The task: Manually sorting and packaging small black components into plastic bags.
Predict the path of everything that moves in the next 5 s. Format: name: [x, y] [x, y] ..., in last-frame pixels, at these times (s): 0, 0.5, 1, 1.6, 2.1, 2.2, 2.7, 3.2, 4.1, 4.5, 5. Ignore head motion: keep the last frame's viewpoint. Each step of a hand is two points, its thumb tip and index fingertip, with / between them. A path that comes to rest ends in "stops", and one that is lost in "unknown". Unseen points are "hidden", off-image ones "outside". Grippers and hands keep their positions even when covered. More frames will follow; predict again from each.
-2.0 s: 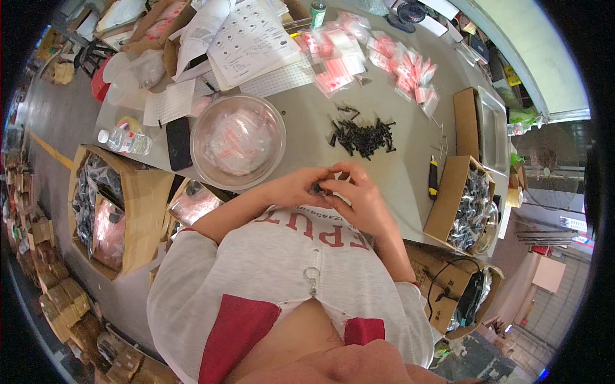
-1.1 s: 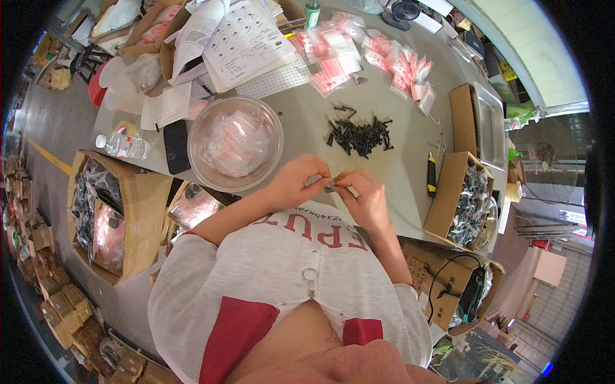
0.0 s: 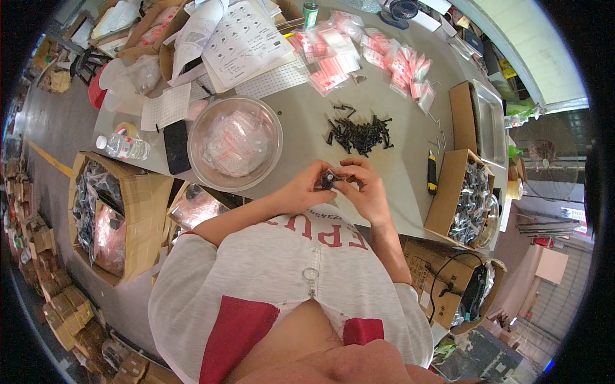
small clear zip bag of black screws: [326, 180] [328, 180] [329, 185] [429, 177] hidden hidden hidden hidden hidden hidden hidden
small clear zip bag with red stripe: hidden hidden hidden hidden hidden hidden [223, 132] [232, 139] [290, 165] [316, 180] [320, 179]
small bunch of black screws: hidden hidden hidden hidden hidden hidden [386, 145] [392, 145] [390, 147] [344, 177] hidden
left hand: [330, 193]/[336, 171] [331, 187]/[334, 169] [327, 180]/[328, 177] [271, 142]/[269, 134] [240, 137]/[239, 132] [239, 134]/[236, 130] [230, 129]/[225, 122] [234, 130]/[234, 127] [299, 169]/[296, 169] [325, 195]/[321, 184] [331, 188]/[333, 177]
right hand: [336, 187]/[336, 170] [338, 185]/[340, 177] [337, 185]/[340, 179] [432, 187]/[434, 187] [409, 177]/[411, 176] [398, 171]/[400, 170] [390, 153]/[391, 140] [392, 146]/[397, 142] [395, 146]/[399, 141] [341, 184]/[347, 169] [336, 174]/[337, 163]

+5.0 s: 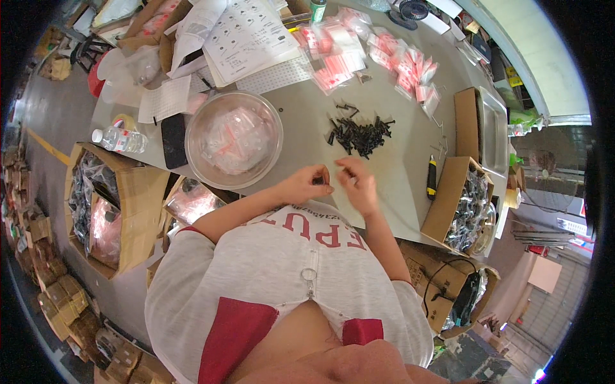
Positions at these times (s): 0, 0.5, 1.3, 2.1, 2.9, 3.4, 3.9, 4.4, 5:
small clear zip bag with red stripe: [320, 180] [312, 177] [310, 180] [312, 181] [310, 184] [310, 194] [311, 192] [314, 188] [320, 187]
small bunch of black screws: hidden [369, 160] [340, 174] [323, 179] hidden hidden hidden hidden hidden
left hand: [331, 190]/[333, 179] [325, 190]/[322, 181] [323, 195]/[320, 185] [320, 191]/[324, 181] [323, 163]/[323, 184] [327, 179]/[331, 186] [323, 175]/[333, 172] [317, 178]/[331, 144] [332, 212]/[347, 158]
right hand: [336, 175]/[339, 165] [370, 167]/[373, 159] [344, 177]/[347, 171] [320, 185]/[319, 173] [325, 172]/[320, 168] [323, 177]/[319, 172] [319, 178]/[318, 175] [319, 195]/[314, 173] [324, 204]/[324, 193]

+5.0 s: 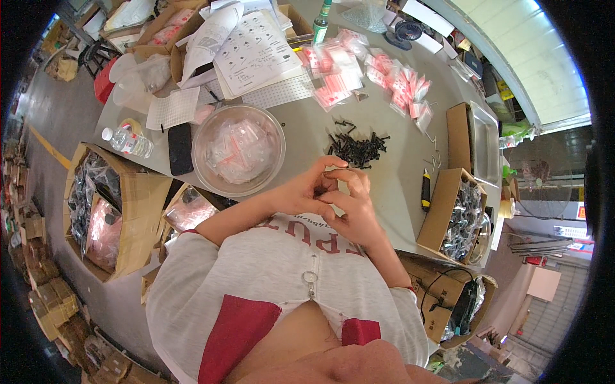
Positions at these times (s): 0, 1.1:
left hand: [331, 216]/[346, 165] [327, 189]/[330, 185]
right hand: [324, 209]/[324, 198] [335, 194]/[339, 186]

